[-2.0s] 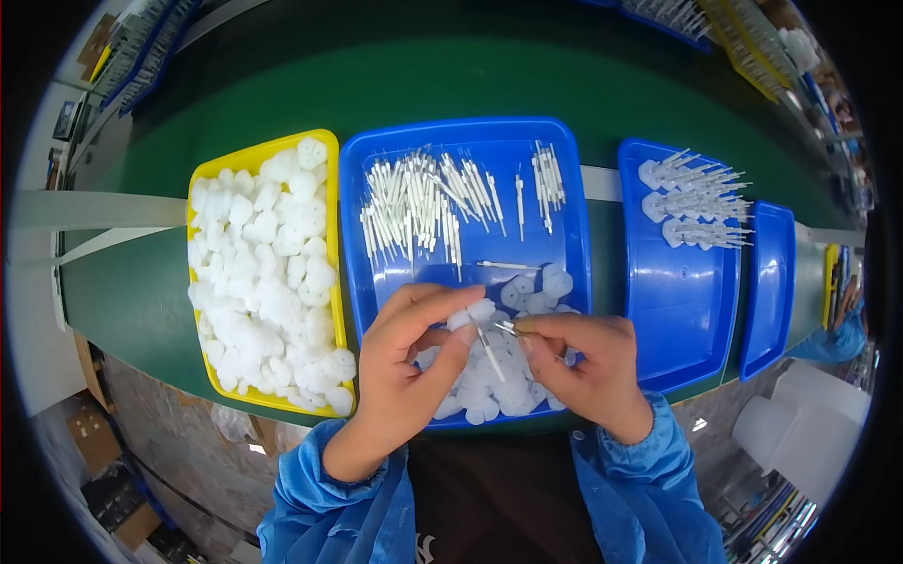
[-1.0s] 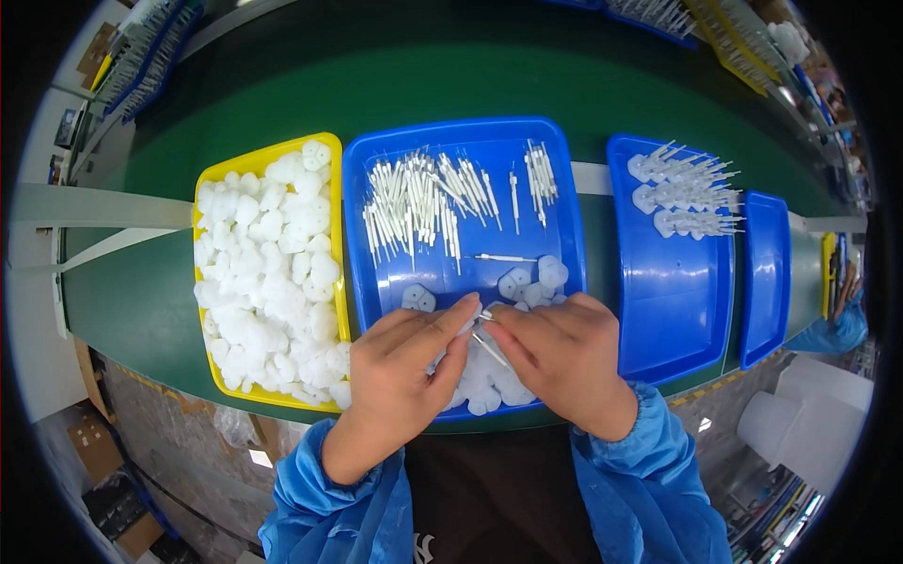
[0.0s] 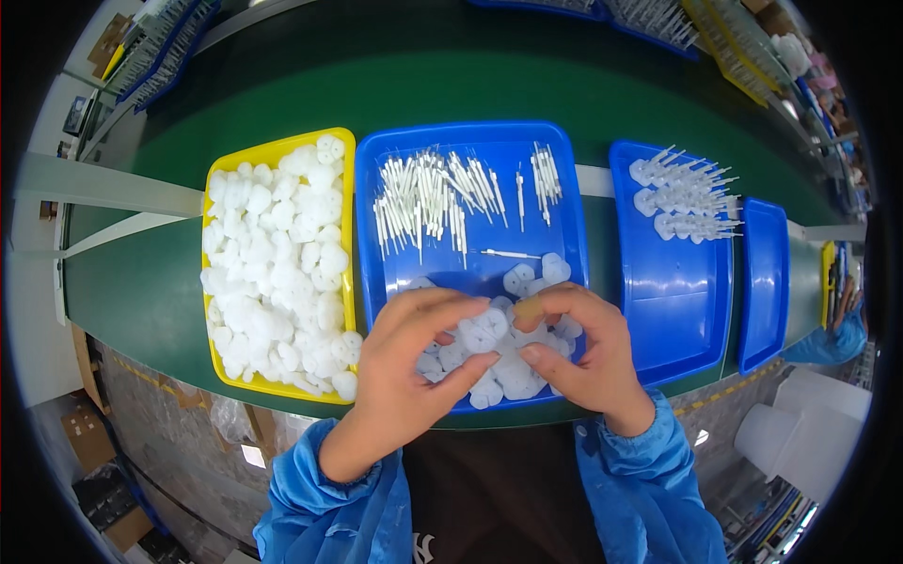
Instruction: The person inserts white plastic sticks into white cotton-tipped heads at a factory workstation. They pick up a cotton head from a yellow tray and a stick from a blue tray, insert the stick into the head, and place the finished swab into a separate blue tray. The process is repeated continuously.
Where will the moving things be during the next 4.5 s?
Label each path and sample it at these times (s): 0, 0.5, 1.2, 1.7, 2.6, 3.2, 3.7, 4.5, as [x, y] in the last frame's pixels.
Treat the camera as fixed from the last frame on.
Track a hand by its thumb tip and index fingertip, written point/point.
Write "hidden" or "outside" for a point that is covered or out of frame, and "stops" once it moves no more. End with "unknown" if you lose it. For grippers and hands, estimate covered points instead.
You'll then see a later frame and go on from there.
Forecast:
white plastic head with a stick fitted: [483, 330] [513, 357] [302, 393] [337, 437] [412, 382] [504, 301] [481, 289] [475, 292]
white metal-tipped stick: hidden hidden [353, 407] [349, 470] [427, 419] [530, 351] [511, 320] [497, 331]
white metal-tipped stick: hidden hidden hidden [419, 408] [549, 377] [522, 323] [533, 315] [495, 311]
left hand: [484, 355]/[481, 303] [498, 374]/[513, 330] [293, 422]/[296, 360] [314, 439]/[325, 409] [402, 393]/[413, 376] [483, 327]/[512, 278] [470, 318]/[489, 258] [455, 316]/[474, 270]
right hand: [513, 351]/[522, 314] [523, 371]/[522, 335] [482, 447]/[478, 443] [458, 418]/[436, 404] [554, 381]/[562, 377] [528, 331]/[530, 310] [529, 324]/[531, 299] [509, 330]/[512, 304]

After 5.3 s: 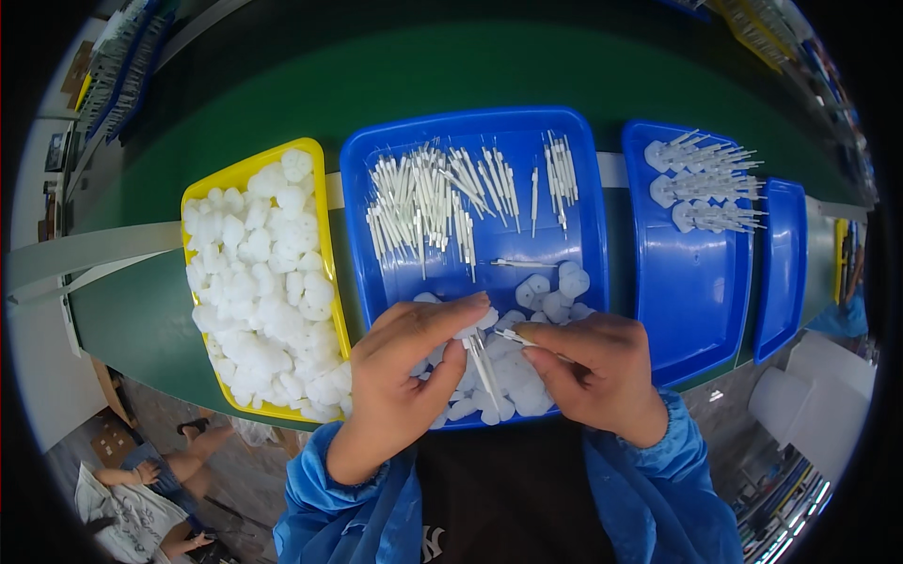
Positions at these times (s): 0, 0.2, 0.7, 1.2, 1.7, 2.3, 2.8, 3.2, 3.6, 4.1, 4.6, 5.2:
white plastic head with a stick fitted: [477, 321] [483, 326] [483, 336] [488, 338] [495, 353] [516, 365] [519, 367] [527, 368] [529, 372] [531, 370] [564, 262] hidden
white metal-tipped stick: [488, 367] [491, 368] [508, 372] [513, 380] hidden hidden hidden hidden hidden hidden [583, 223] hidden
white metal-tipped stick: [516, 337] [515, 337] [503, 333] [500, 339] hidden hidden hidden hidden hidden hidden [594, 226] hidden
white metal-tipped stick: [523, 264] [523, 264] [523, 264] [523, 264] [523, 264] [523, 264] [523, 264] [523, 264] [523, 264] [523, 264] [537, 229] [528, 197]
left hand: [447, 342]/[476, 304] [460, 347]/[487, 311] [467, 352]/[488, 315] [466, 363]/[485, 324] [500, 379]/[495, 323] [505, 386]/[524, 333] [503, 387]/[523, 331] [509, 382]/[529, 339] [509, 385]/[534, 347] [512, 385]/[541, 344] [512, 279]/[542, 236] [488, 261]/[509, 227]
right hand: [525, 349]/[520, 329] [526, 352]/[524, 333] [509, 345]/[520, 338] [501, 351]/[504, 344] [526, 368]/[534, 336] [530, 363]/[544, 344] [538, 369]/[543, 346] [527, 382]/[545, 351] [532, 385]/[549, 354] [539, 370]/[545, 351] [578, 293]/[588, 268] [545, 253]/[545, 239]

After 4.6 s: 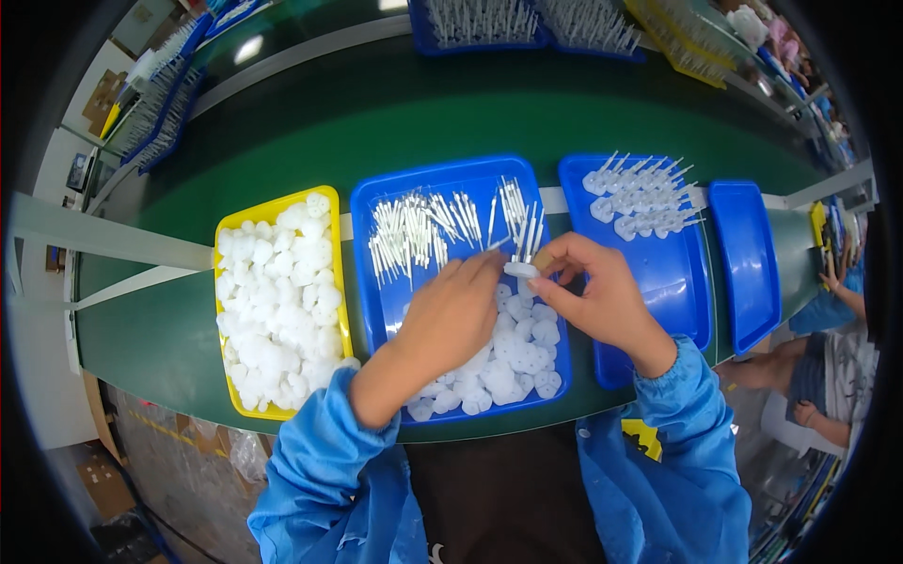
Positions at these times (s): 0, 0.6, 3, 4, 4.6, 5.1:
white plastic head with a stick fitted: [521, 269] hidden [608, 231] stops
white metal-tipped stick: [497, 245] [486, 214] stops
white plastic head with holes: [417, 314] [417, 314] [417, 314] [440, 328] [449, 325] [456, 331]
left hand: [483, 291]/[503, 253] [464, 280]/[479, 253] unknown
right hand: [532, 289]/[538, 269] [510, 272]/[509, 259] [564, 301]/[560, 290] [482, 347]/[474, 327] [494, 351]/[486, 331] [483, 352]/[490, 338]

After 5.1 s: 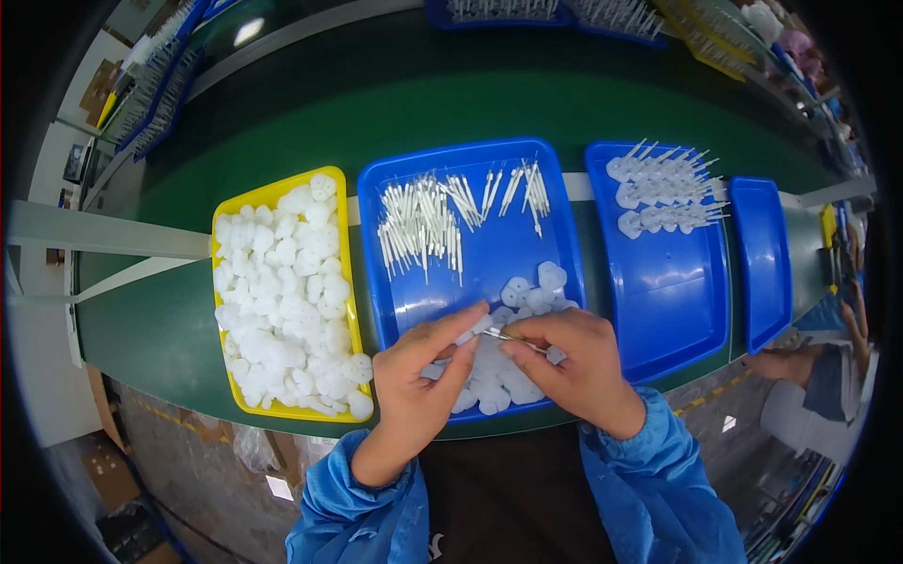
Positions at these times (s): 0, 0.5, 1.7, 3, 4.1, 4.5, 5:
white plastic head with holes: [474, 327] [478, 342] [495, 364] [407, 353] [426, 325] hidden hidden
white metal-tipped stick: [516, 341] [497, 342] hidden [387, 374] [405, 351] [433, 367] [460, 420]
white metal-tipped stick: hidden hidden hidden hidden [459, 283] [488, 309] [527, 344]
left hand: [468, 344]/[475, 307] [470, 356]/[481, 320] [505, 380]/[500, 329] [406, 337]/[414, 323] [414, 310]/[420, 293] [477, 313]/[479, 296] [480, 360]/[480, 349]
right hand: [502, 350]/[510, 335] [502, 351]/[511, 339] [530, 374]/[513, 360] [488, 200]/[484, 192] [471, 308]/[472, 300] [462, 297]/[457, 285] [531, 359]/[536, 341]

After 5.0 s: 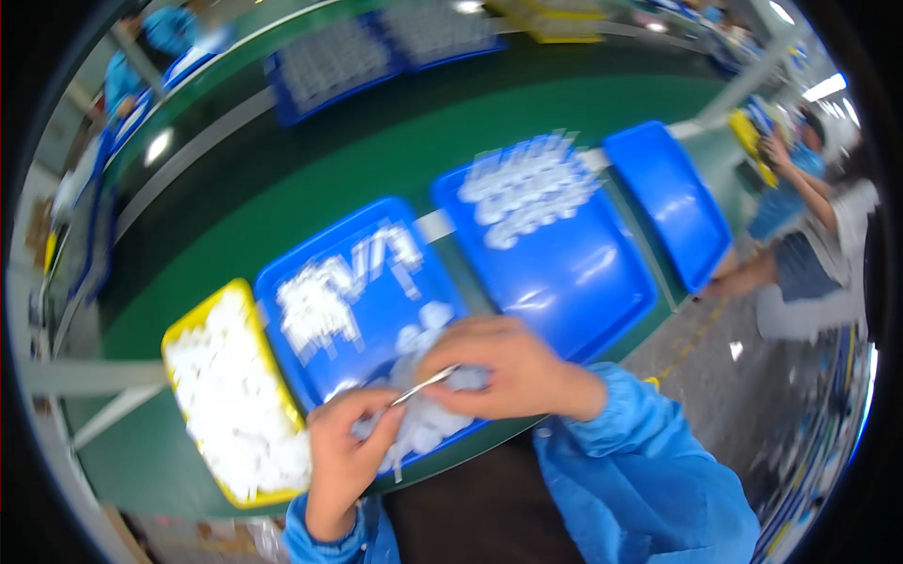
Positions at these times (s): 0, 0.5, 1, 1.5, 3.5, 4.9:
white metal-tipped stick: [397, 465] [396, 468] [403, 472] [406, 467] [412, 434] hidden
white metal-tipped stick: [425, 384] [420, 400] [433, 402] [420, 405] [424, 396] [422, 392]
left hand: [395, 409]/[392, 400] [402, 417]/[398, 397] [396, 419]/[398, 403] [396, 417]/[397, 401] [390, 408]/[385, 375] [417, 418]/[389, 379]
right hand: [428, 396]/[422, 380] [434, 401]/[426, 392] [432, 413]/[426, 401] [430, 410]/[426, 397] [433, 405]/[423, 393] [421, 402]/[418, 391]

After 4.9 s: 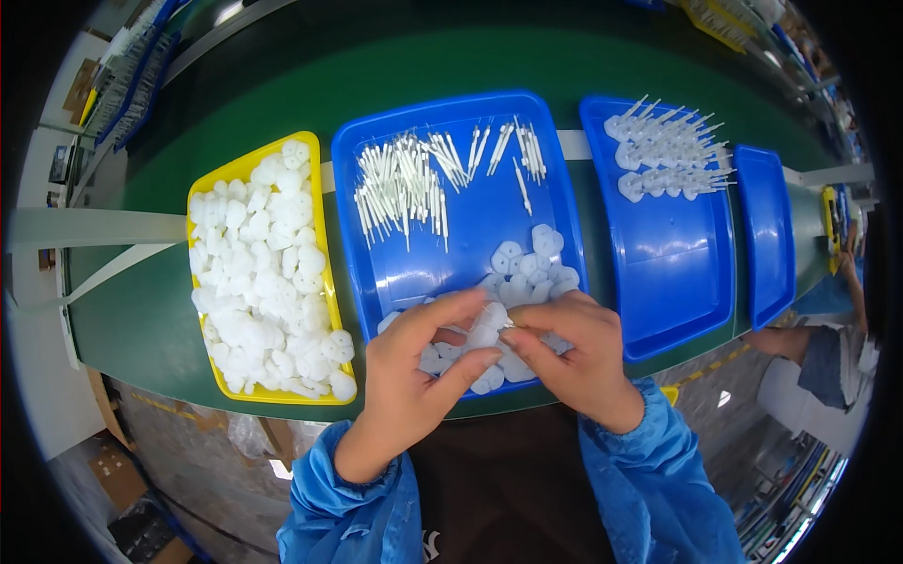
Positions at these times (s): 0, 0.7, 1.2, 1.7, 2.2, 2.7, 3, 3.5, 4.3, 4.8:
white plastic head with holes: [487, 326] [490, 331] [491, 328] [443, 317] [467, 301] [465, 299] [471, 302] [480, 311] [487, 319] [489, 320]
white metal-tipped stick: hidden hidden [507, 363] [482, 357] [459, 351] [488, 340] [483, 351] [494, 350] hidden hidden
white metal-tipped stick: [509, 324] hidden hidden hidden [489, 343] [497, 336] [491, 342] [503, 347] hidden hidden
white metal-tipped stick: [522, 186] [522, 186] [522, 186] [523, 248] [521, 322] [507, 316] [494, 310] [494, 308] hidden hidden
left hand: [493, 353]/[481, 299] [497, 360]/[489, 294] [474, 351]/[485, 308] [432, 334]/[442, 282] [467, 325]/[474, 269] [452, 325]/[467, 275] [452, 328]/[472, 283] [462, 330]/[481, 291] [494, 347]/[484, 290] [497, 354]/[490, 284]
right hand: [503, 336]/[507, 321] [541, 355]/[511, 339] [569, 277]/[551, 254] [532, 203]/[523, 201] [513, 325]/[506, 307] [503, 327]/[503, 310] [495, 327]/[504, 317] [495, 322]/[503, 316] [520, 333]/[516, 305] [536, 340]/[517, 317]

